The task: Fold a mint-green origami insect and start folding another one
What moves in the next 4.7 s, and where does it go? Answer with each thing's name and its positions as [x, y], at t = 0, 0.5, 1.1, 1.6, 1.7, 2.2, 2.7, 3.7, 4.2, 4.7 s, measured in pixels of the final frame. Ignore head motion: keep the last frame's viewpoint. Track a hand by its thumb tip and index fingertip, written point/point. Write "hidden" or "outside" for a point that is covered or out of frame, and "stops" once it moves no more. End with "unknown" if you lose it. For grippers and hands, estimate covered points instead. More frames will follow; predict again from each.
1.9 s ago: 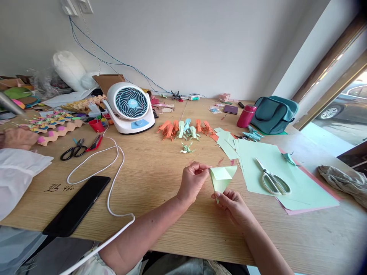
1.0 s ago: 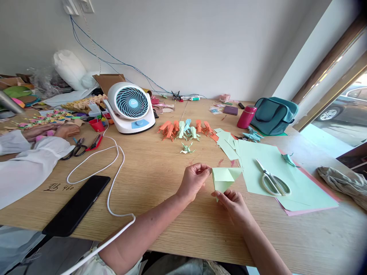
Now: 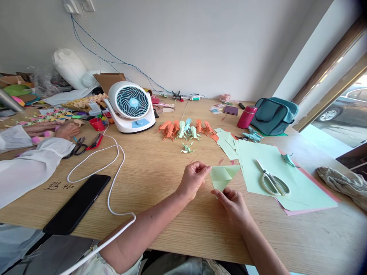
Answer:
mint-green paper folded into a triangle: [222, 176] [220, 177] [218, 174] [224, 188] stops
left hand: [213, 166]/[208, 173] [217, 171]/[209, 177] [215, 170]/[207, 175] [221, 190]/[210, 193] [221, 191]/[211, 194] [217, 192]/[210, 197] [215, 192]/[207, 195] [215, 211]/[226, 209] [216, 210]/[227, 209] [216, 229]/[228, 208]
right hand: [213, 192]/[222, 201] [214, 191]/[221, 202] [217, 190]/[219, 203] [233, 207]/[239, 217] [240, 207]/[239, 209] [240, 219]/[226, 209] [241, 223]/[226, 210] [248, 224]/[233, 212] [243, 227]/[227, 213] [241, 229]/[227, 214]

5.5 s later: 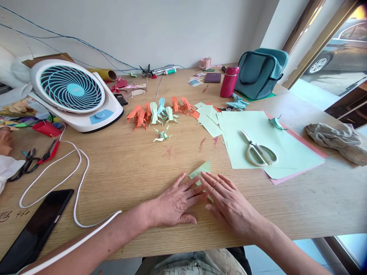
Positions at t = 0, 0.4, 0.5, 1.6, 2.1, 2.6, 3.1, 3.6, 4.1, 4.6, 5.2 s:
left hand: [197, 225]/[211, 194] [199, 229]/[211, 194] [199, 229]/[211, 194] [199, 231]/[211, 193] [193, 198]/[201, 175] [195, 204]/[202, 174] [197, 207]/[202, 173] [199, 206]/[204, 170] [199, 203]/[205, 168] [198, 195]/[208, 166] [200, 189]/[212, 163]
right hand: [208, 204]/[200, 181] [201, 208]/[197, 178] [201, 207]/[196, 178] [203, 201]/[200, 175] [203, 201]/[199, 175] unknown

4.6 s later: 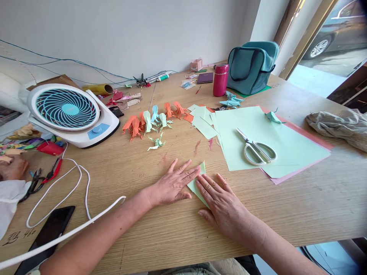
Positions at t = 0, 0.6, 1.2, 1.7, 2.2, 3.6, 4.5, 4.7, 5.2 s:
mint-green paper folded into a triangle: [197, 182] [196, 181] [197, 182] [198, 183] [198, 182] [197, 191] [193, 177] [192, 175] [194, 161]
left hand: [194, 204]/[202, 172] [195, 197]/[206, 168] [199, 191]/[208, 164] [201, 187]/[208, 162] [194, 175]/[193, 175] [199, 172]/[197, 177] [192, 164]/[185, 172] [188, 159]/[182, 170] [187, 159]/[185, 169]
right hand: [200, 210]/[194, 183] [200, 210]/[194, 183] [200, 209]/[193, 183] [200, 208]/[194, 183] [202, 210]/[194, 183] [199, 175]/[205, 180] [206, 164]/[214, 178] [208, 163]/[213, 179] [212, 154]/[213, 167]

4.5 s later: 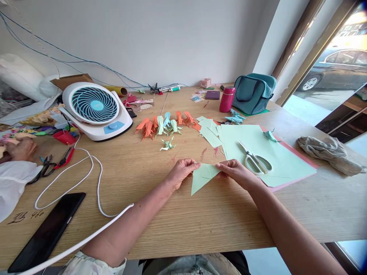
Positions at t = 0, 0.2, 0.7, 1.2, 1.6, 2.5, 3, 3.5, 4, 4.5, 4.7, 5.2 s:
mint-green paper folded into a triangle: [202, 176] [202, 174] [204, 162] [206, 163] [209, 157] [209, 158] [211, 162] [209, 174] [204, 192] [210, 198] [211, 198] [214, 195]
left hand: [203, 164]/[196, 171] [200, 159]/[193, 169] [199, 159]/[195, 169] [200, 163]/[194, 171] [197, 160]/[195, 169] [195, 160]/[193, 166] [198, 165]/[196, 171] [195, 165]/[192, 171] [190, 180]/[192, 176] [205, 205]/[207, 192] [204, 203]/[206, 192] [206, 197]/[206, 191]
right hand: [216, 165]/[220, 179] [217, 165]/[219, 180] [221, 158]/[219, 170] [216, 165]/[224, 174] [220, 158]/[223, 170] [218, 161]/[217, 169] [216, 165]/[209, 164] [213, 168]/[209, 163] [207, 183]/[208, 185] [211, 191]/[207, 190] [215, 193]/[209, 193] [217, 190]/[215, 187]

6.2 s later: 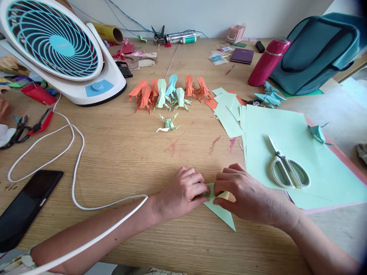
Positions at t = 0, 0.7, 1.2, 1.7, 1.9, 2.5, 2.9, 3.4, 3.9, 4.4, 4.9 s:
mint-green paper folded into a triangle: [221, 205] [217, 200] stops
left hand: [210, 199]/[208, 195] [192, 189]/[191, 192] [191, 188]/[187, 191] [189, 185]/[186, 190] [188, 185]/[187, 189] [188, 185]/[186, 189] [179, 198]/[190, 191] [189, 191]/[187, 191] [187, 188]/[187, 193] [186, 187]/[188, 193] [180, 204]/[192, 195]
right hand: [216, 200]/[219, 200] [212, 193]/[226, 199] [212, 188]/[224, 196] [213, 185]/[223, 193] [213, 185]/[223, 193] [214, 184]/[223, 192] [214, 183]/[222, 192] [212, 185]/[222, 193] stops

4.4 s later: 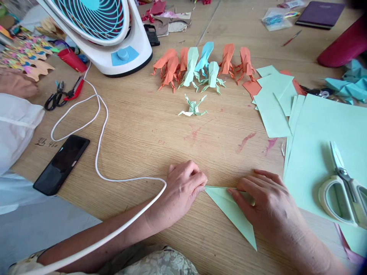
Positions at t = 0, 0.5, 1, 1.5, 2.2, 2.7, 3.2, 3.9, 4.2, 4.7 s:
left hand: [202, 183]/[202, 189] [192, 199]/[207, 193] [193, 204]/[207, 191] [195, 205]/[207, 193] [195, 206]/[207, 192] [195, 207]/[207, 195] [204, 213]/[219, 200] [213, 223]/[220, 195] [213, 227]/[224, 197] [209, 227]/[224, 195]
right hand: [233, 188]/[246, 201] [232, 188]/[247, 202] [232, 188]/[246, 202] [232, 187]/[247, 202] [232, 187]/[245, 200] [233, 187]/[246, 200] [234, 186]/[245, 200] [237, 185]/[243, 194] [238, 185]/[243, 193] [248, 190]/[248, 194]

